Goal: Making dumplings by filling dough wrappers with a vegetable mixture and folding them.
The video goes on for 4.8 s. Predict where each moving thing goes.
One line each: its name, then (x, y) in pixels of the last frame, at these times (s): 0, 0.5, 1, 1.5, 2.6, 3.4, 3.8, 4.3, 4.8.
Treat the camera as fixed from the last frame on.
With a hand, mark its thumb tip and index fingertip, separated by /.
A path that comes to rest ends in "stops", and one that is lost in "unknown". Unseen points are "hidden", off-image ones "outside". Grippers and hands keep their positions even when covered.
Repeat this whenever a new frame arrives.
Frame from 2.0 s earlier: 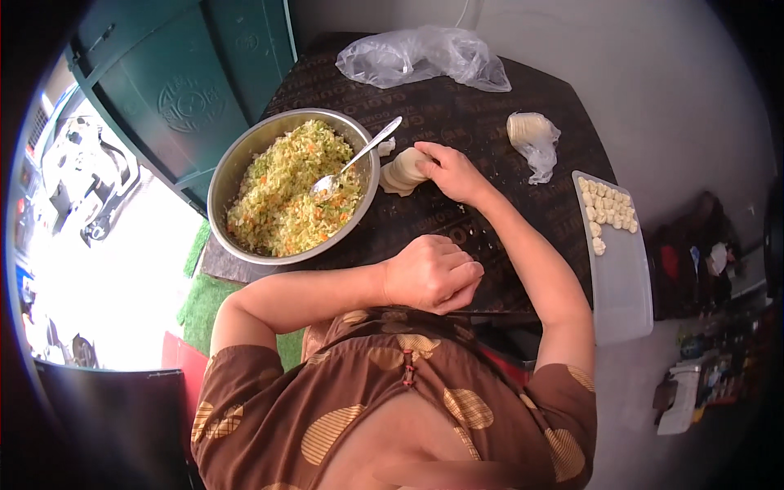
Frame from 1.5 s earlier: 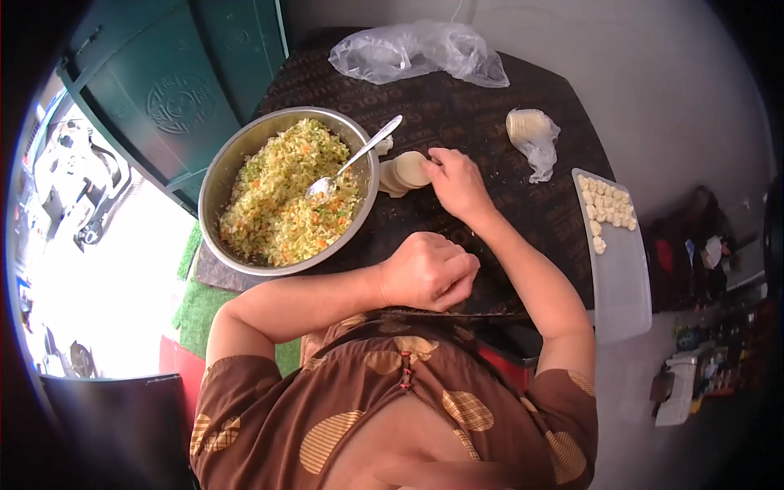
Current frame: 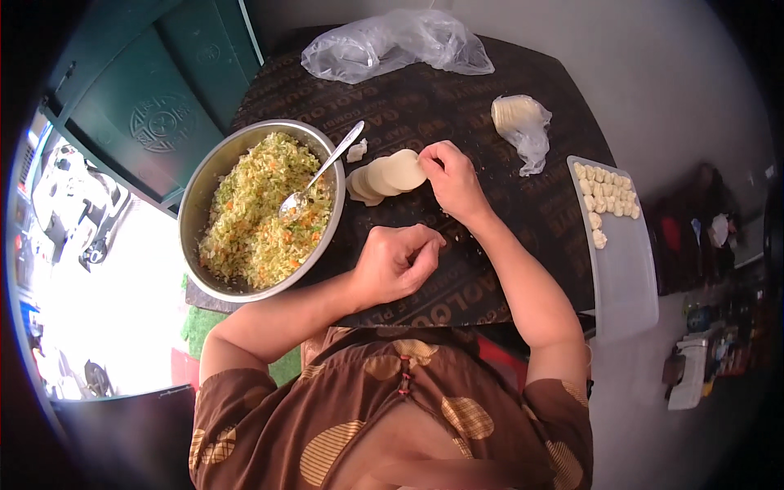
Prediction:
round dough wrapper: (407, 169) (410, 172) (435, 194) (426, 196) (421, 199) (422, 203) (458, 174) (461, 166) (426, 198)
round dough wrapper: hidden hidden hidden hidden (416, 201) (415, 204) (427, 192) (396, 172) (393, 173)
left hand: (430, 244)/(435, 244) (426, 222)/(433, 233) (421, 205)/(410, 180) (411, 200)/(415, 191) (415, 205)/(417, 201) (414, 205)/(413, 206) (408, 183)/(411, 189) (376, 160)/(361, 133) (416, 178)/(432, 174)
right hand: (422, 159)/(423, 157) (422, 164)/(422, 158) (445, 187)/(431, 170) (439, 189)/(438, 185) (426, 206)/(430, 204) (423, 202)/(426, 204) (474, 162)/(468, 166) (478, 155)/(472, 160) (441, 181)/(435, 180)

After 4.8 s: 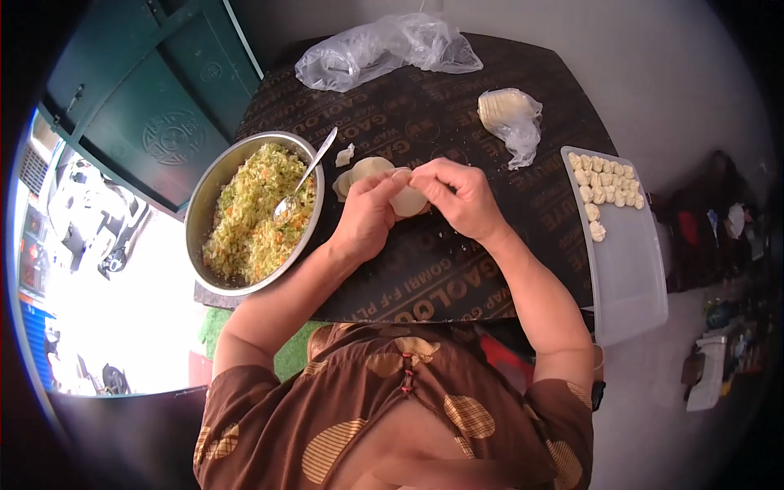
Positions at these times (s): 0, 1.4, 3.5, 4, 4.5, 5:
left hand: (398, 177)/(416, 173) (400, 188)/(408, 194) (412, 205)/(418, 195) (406, 196)/(412, 190) stops
right hand: (421, 178)/(417, 178) (427, 176)/(431, 186) (423, 186)/(424, 191) (420, 192)/(420, 195) stops

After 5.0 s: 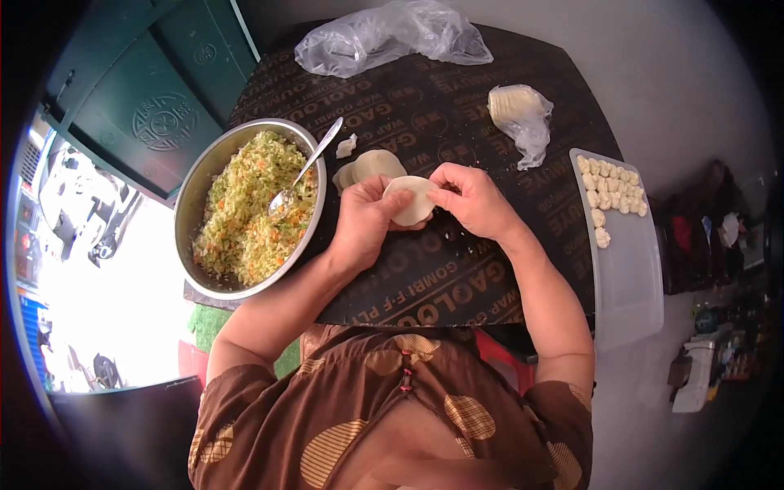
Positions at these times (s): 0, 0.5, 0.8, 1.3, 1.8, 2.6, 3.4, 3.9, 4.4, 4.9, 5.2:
round dough wrapper: (410, 200) (420, 217) (413, 203) (422, 210) (423, 216) (424, 206) (422, 209) (419, 211) (416, 201) stops
left hand: (408, 191)/(414, 191) (417, 198)/(420, 205) (402, 185)/(410, 193) (408, 192)/(416, 199) (421, 206)/(424, 202) (404, 188)/(411, 190) (415, 198)/(423, 200) (416, 201)/(426, 203) (412, 192)/(423, 194) (403, 186)/(415, 192) (402, 186)/(414, 190)

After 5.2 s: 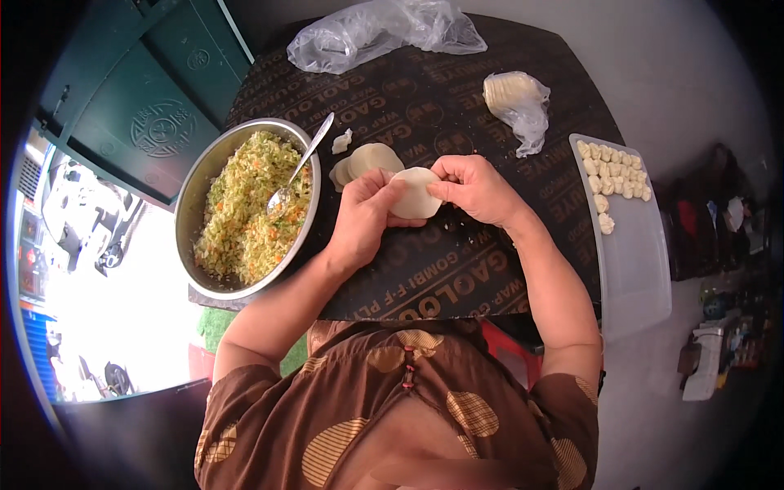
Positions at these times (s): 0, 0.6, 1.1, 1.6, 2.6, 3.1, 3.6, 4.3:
round dough wrapper: (415, 194) (418, 196) (415, 192) (417, 200) (415, 243) (220, 212) stops
metal spoon: (303, 160) (303, 160) (303, 160) (303, 160) (303, 160) (294, 167) (302, 172) (320, 181)
left hand: (399, 177)/(412, 182) (409, 185)/(419, 181) (400, 177)/(415, 181) (421, 198)/(417, 188) (417, 243)/(430, 233) (213, 205)/(220, 193) stops
right hand: (426, 186)/(428, 190) (421, 192)/(424, 194) (425, 194)/(426, 191) (424, 199)/(421, 196) (402, 148)/(391, 151) (298, 125)/(295, 133) (302, 171)/(298, 167) (326, 159)/(321, 176)

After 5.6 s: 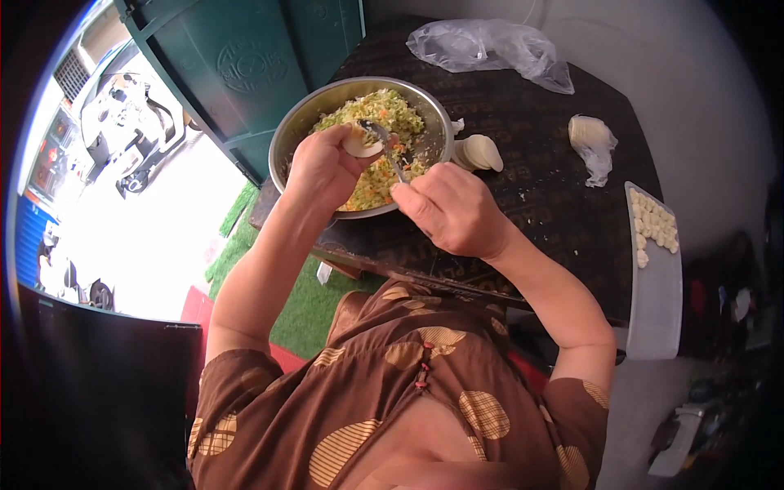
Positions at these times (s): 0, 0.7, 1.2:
round dough wrapper: (361, 140) (357, 144) (435, 133)
metal spoon: (394, 165) (427, 136) (467, 136)
left hand: (348, 126)/(358, 113) (344, 124)/(357, 115) (415, 124)/(444, 110)
right hand: (410, 204)/(402, 191) (447, 119)/(439, 127) (501, 113)/(479, 133)

